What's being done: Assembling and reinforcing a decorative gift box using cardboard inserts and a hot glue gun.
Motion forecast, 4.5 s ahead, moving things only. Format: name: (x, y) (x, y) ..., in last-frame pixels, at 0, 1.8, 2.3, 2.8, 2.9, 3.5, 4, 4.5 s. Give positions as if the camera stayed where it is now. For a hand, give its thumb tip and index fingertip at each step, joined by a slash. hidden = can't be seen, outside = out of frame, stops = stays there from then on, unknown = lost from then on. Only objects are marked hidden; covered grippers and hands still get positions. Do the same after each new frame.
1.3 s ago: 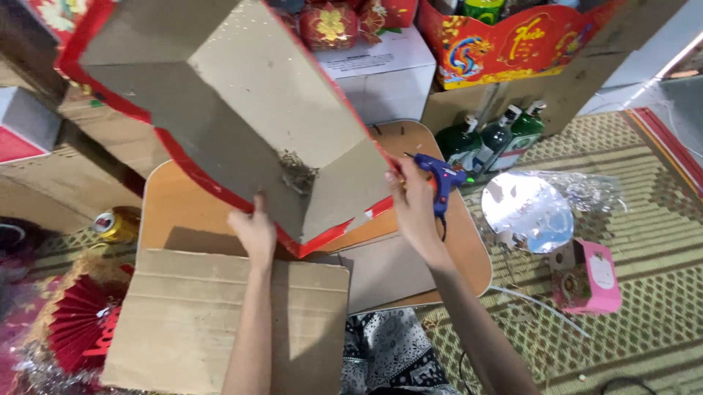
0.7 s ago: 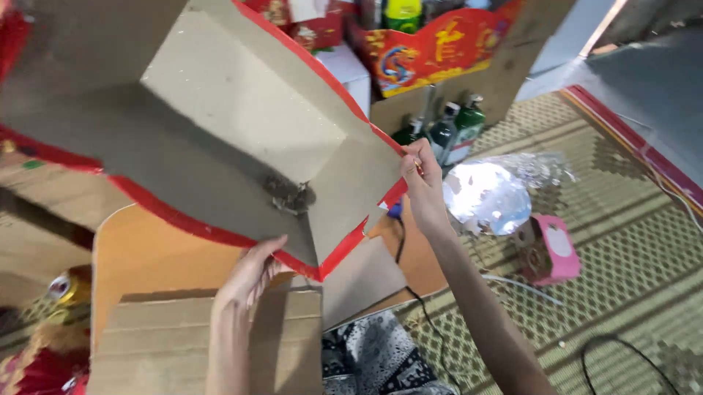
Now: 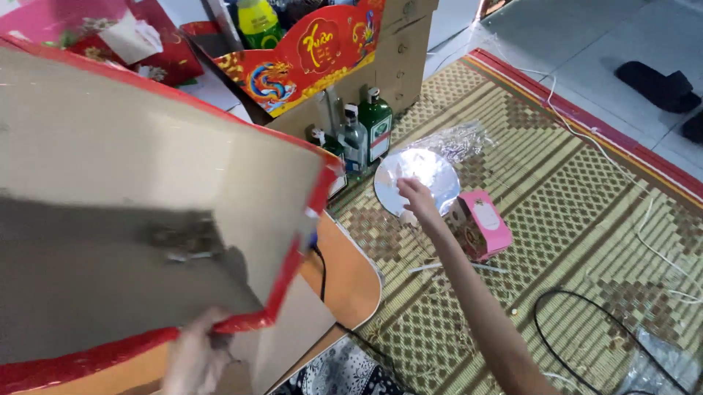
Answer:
red decorative cardboard gift box: (143, 203) (119, 288) outside outside outside outside outside outside
clear plastic bag: (456, 143) (431, 200) (339, 257) (234, 336) (234, 343) (265, 381) (277, 367) (285, 369)
clump of brown paper scraps: (187, 238) (91, 314) outside outside outside (16, 286) (65, 255) (82, 254)
left hand: (217, 317)/(225, 317) (159, 365)/(167, 363) (48, 363)/(65, 345) outside outside outside/(9, 355) (123, 301)/(114, 294) (130, 279)/(164, 285)
right hand: (400, 182)/(396, 182) (457, 178)/(452, 188) (319, 217)/(305, 176) (178, 275)/(180, 234) (176, 272)/(178, 238) (218, 352)/(209, 338) (239, 319)/(236, 302) (241, 327)/(237, 314)

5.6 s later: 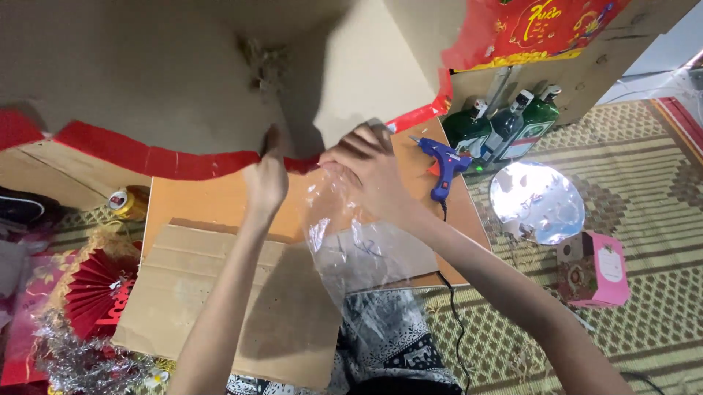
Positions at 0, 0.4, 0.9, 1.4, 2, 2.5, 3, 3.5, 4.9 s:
red decorative cardboard gift box: (236, 71) (258, 55) (251, 57) (242, 52) (231, 56) (239, 62) (241, 62) stops
clear plastic bag: (351, 244) (329, 247) (316, 249) (312, 243) (317, 244) (322, 243) stops
clump of brown paper scraps: (261, 63) (294, 104) (286, 114) (291, 114) (292, 133) (296, 136) (300, 145) (301, 173) (312, 190)
left hand: (275, 141)/(279, 126) (267, 105)/(270, 83) (265, 100)/(255, 80) (261, 99)/(256, 82) (265, 102)/(260, 82) (270, 107)/(268, 91) (269, 109)/(268, 90) (261, 106)/(263, 96) (265, 100)/(273, 93)
right hand: (319, 164)/(320, 164) (308, 145)/(315, 148) (302, 131)/(309, 133) (309, 89)/(304, 81) (292, 78)/(278, 62) (287, 61)/(277, 42) (294, 91)/(300, 85) (300, 114)/(309, 123) (321, 104)/(308, 104)

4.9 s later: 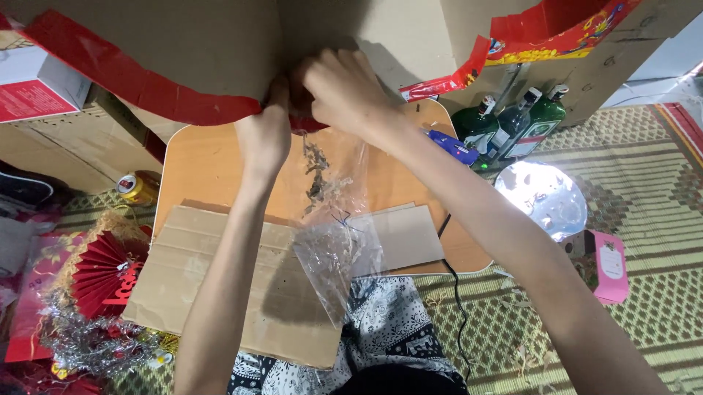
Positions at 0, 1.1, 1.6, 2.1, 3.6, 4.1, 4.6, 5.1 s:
red decorative cardboard gift box: (258, 46) (259, 44) (248, 47) (226, 67) (278, 153) stops
clear plastic bag: (335, 228) (334, 225) (341, 225) (504, 137) (520, 270) stops
blue hot glue gun: (454, 147) (454, 147) (454, 147) (454, 147) (454, 163) (454, 164) (457, 169) (457, 169)
left hand: (276, 86)/(283, 80) (274, 81)/(278, 73) (272, 75)/(273, 65) (239, 135)/(241, 128) (355, 201)/(372, 204) (350, 217)/(368, 206) (313, 190)/(331, 185) (441, 234)/(446, 229)
right hand: (330, 93)/(317, 92) (324, 101)/(321, 99) (351, 149)/(354, 141) (558, 105)/(569, 95) (454, 166)/(470, 158) (449, 184)/(462, 170) (446, 192)/(479, 185) (548, 229)/(542, 239)

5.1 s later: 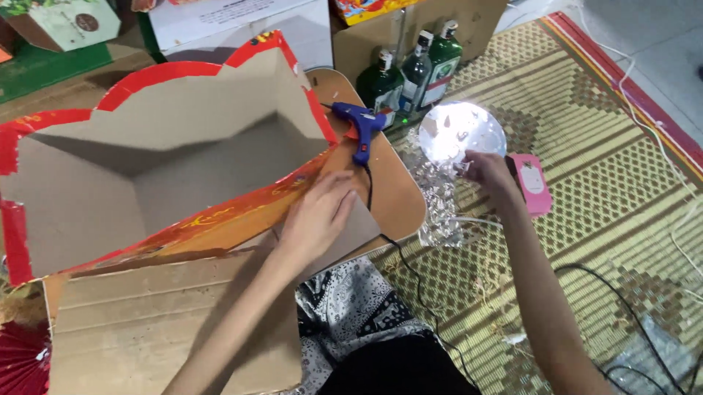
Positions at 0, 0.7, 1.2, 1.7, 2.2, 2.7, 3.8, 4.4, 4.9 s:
blue hot glue gun: (364, 123) (373, 115) (418, 115) (419, 117) (419, 118) (424, 152) (434, 158) (413, 132) (396, 125)
long translucent glue stick: (479, 221) (545, 229) (618, 162) (591, 162) (579, 167) (589, 169) hidden hidden hidden
left hand: (353, 194)/(359, 187) (382, 140)/(360, 123) (433, 163)/(425, 117) (436, 165)/(421, 105) (432, 159)/(415, 108) (467, 198)/(449, 160) (430, 187)/(437, 163) (411, 157)/(404, 130) (416, 152)/(401, 132)
right hand: (465, 155)/(463, 166) (512, 223)/(515, 217) (503, 182)/(503, 168) (503, 178)/(504, 167) (517, 179)/(500, 186) outside (475, 191)/(471, 181) (464, 149)/(453, 140) (498, 121)/(490, 110)

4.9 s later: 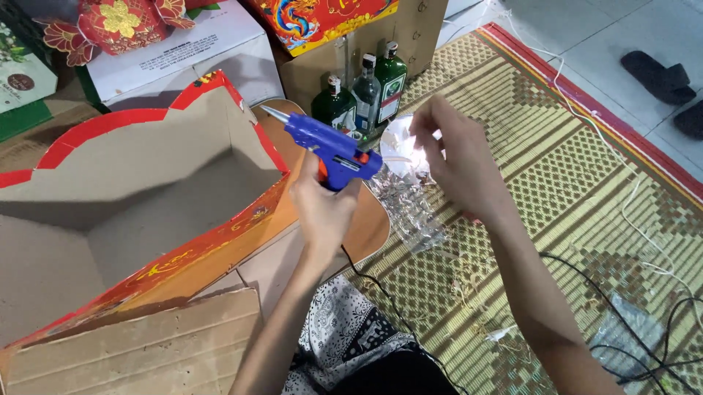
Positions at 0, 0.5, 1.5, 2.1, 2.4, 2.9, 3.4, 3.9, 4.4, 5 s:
blue hot glue gun: (334, 150) (345, 154) (336, 150) (351, 145) (356, 146) (335, 152) (306, 139) (303, 136) (305, 137) (272, 160)
long translucent glue stick: hidden hidden (404, 167) (459, 187) (418, 173) (376, 155) (345, 134) (342, 128) (340, 131) (375, 137)
left hand: (358, 172)/(340, 156) (360, 180)/(346, 161) (381, 163)/(357, 160) (362, 160)/(356, 141) (371, 164)/(368, 147) (359, 177)/(321, 155) (326, 160)/(303, 146) (330, 163)/(321, 158) (329, 169)/(321, 155) (172, 249)/(175, 232)
right hand: (423, 136)/(413, 128) (373, 181)/(382, 174) (411, 171)/(407, 164) (423, 161)/(417, 162) (421, 168)/(416, 168) (372, 160)/(371, 158) (341, 139)/(340, 132) (337, 133)/(334, 128) (337, 132)/(334, 127) (303, 106)/(296, 116)

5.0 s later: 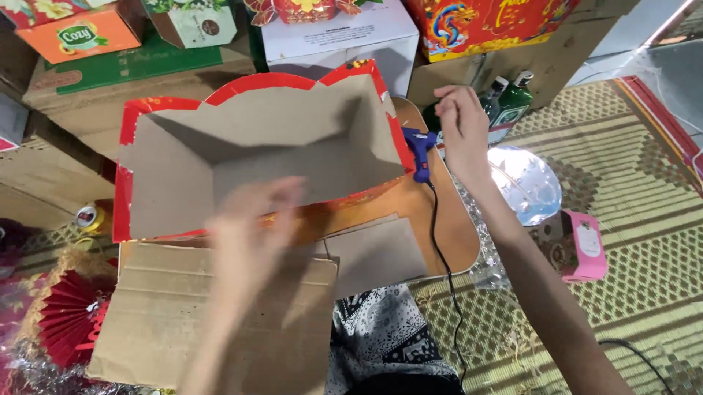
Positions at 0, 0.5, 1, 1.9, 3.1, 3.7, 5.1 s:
red decorative cardboard gift box: (261, 156) (260, 150) (287, 161) (261, 152) (264, 170) (258, 151) (236, 185)
left hand: (292, 201)/(302, 188) (159, 225)/(101, 188) (181, 202)/(186, 194) (172, 133)/(176, 137) (234, 154)/(208, 119) (86, 124)/(114, 157) (178, 92)/(167, 91)
right hand: (447, 107)/(436, 115) (297, 206)/(309, 195) (303, 183)/(315, 170) (262, 103)/(270, 66) (279, 58)/(286, 115) (288, 71)/(323, 28) (266, 97)/(256, 50)

